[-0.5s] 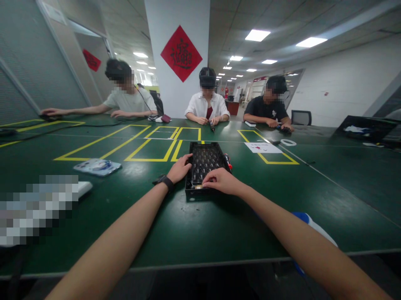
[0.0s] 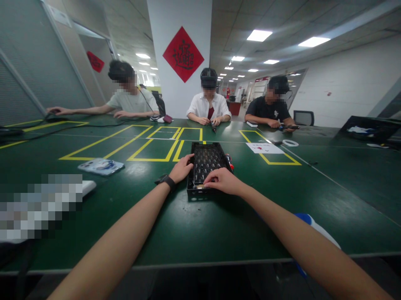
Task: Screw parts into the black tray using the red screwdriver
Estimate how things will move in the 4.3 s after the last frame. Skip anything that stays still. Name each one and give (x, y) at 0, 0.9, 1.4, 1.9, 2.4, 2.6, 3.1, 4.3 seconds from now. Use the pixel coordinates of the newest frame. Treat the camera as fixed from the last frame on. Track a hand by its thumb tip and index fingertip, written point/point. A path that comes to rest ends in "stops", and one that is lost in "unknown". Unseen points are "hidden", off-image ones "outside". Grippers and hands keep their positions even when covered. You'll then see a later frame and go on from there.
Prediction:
right hand: (205, 187)/(205, 185) (205, 186)/(205, 185) (205, 187)/(205, 185) (205, 187)/(206, 185) (205, 186)/(206, 186) (206, 186)/(206, 185) (206, 186)/(205, 186) (195, 181)/(197, 180)

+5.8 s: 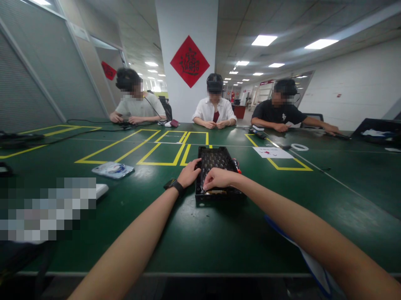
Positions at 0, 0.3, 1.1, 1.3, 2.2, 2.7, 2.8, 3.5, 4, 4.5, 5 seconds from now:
red and black screwdriver: (237, 167) (240, 162) (246, 153) (227, 153) (225, 155) (226, 157) (227, 156) (228, 158) (227, 157) (226, 156) (222, 153)
left hand: (198, 170)/(201, 160) (199, 170)/(201, 159) (200, 170)/(202, 157) (206, 168)/(207, 164) (215, 182)/(215, 183) (215, 181)/(215, 183) (216, 182)/(214, 181) (216, 183)/(212, 182) (215, 182)/(212, 183) stops
right hand: (205, 190)/(204, 190) (215, 169)/(217, 171) (241, 147)/(237, 156) (228, 149)/(222, 154) (225, 161)/(218, 157) (225, 162)/(219, 158) (226, 162)/(220, 158) (224, 163)/(218, 161) (224, 163)/(218, 159) stops

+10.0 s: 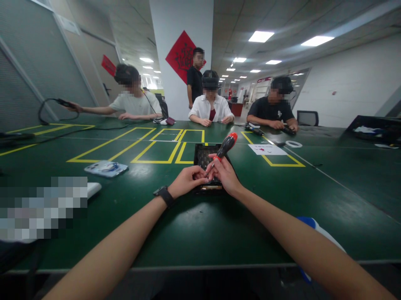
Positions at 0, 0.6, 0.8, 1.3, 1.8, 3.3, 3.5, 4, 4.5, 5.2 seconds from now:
red and black screwdriver: (221, 153) (218, 152) (218, 152) (218, 152) (216, 152) (229, 156) (226, 159) (232, 157) stops
left hand: (208, 180)/(207, 178) (207, 178)/(208, 180) (209, 180)/(205, 180) (207, 178)/(208, 179) (208, 178)/(206, 178) (197, 164)/(197, 161) (196, 164)/(198, 162) (199, 164)/(202, 163) (205, 168)/(205, 165) (204, 167)/(204, 165)
right hand: (216, 159)/(211, 157) (217, 160)/(211, 154) (217, 160)/(211, 155) (216, 160)/(211, 154) (214, 158)/(209, 154) (223, 157)/(223, 156) (221, 160)/(221, 158) (227, 157)/(227, 157) (230, 155)/(229, 158) (233, 154)/(231, 158)

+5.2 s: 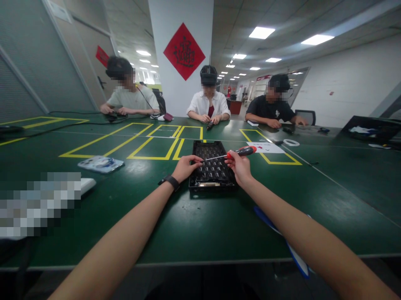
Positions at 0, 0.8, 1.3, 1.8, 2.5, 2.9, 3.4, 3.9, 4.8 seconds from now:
red and black screwdriver: (233, 154) (234, 155) (234, 155) (235, 154) (234, 153) (229, 151) (236, 152) (239, 153) (247, 155)
left hand: (202, 164)/(202, 161) (202, 164)/(203, 164) (202, 164)/(204, 165) (203, 164)/(204, 165) (203, 165)/(205, 166) (203, 164)/(206, 165) (204, 158)/(206, 164) (215, 177)/(217, 172) (216, 173)/(217, 172)
right hand: (231, 151)/(229, 154) (232, 151)/(230, 155) (232, 150)/(231, 154) (234, 150)/(233, 153) (233, 150)/(231, 153) (223, 152)/(225, 147) (230, 150)/(232, 148) (237, 150)/(238, 149) (246, 153)/(245, 151)

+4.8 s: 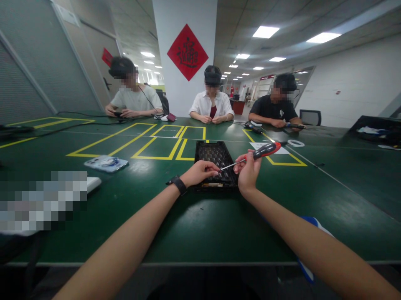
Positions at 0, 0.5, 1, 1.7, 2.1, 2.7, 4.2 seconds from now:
red and black screwdriver: (251, 157) (244, 156) (240, 159) (242, 158) (241, 158) (246, 157) (246, 158)
left hand: (219, 174)/(220, 173) (216, 172)/(219, 171) (216, 173)/(218, 174) (217, 171)/(219, 173) (217, 171)/(219, 173) (214, 162)/(216, 174) (216, 162)/(218, 178)
right hand: (250, 154)/(249, 153) (241, 156)/(241, 152) (233, 161)/(234, 155) (238, 159)/(238, 153) (237, 159)/(238, 153) (244, 156)/(244, 154) (243, 155)/(243, 153)

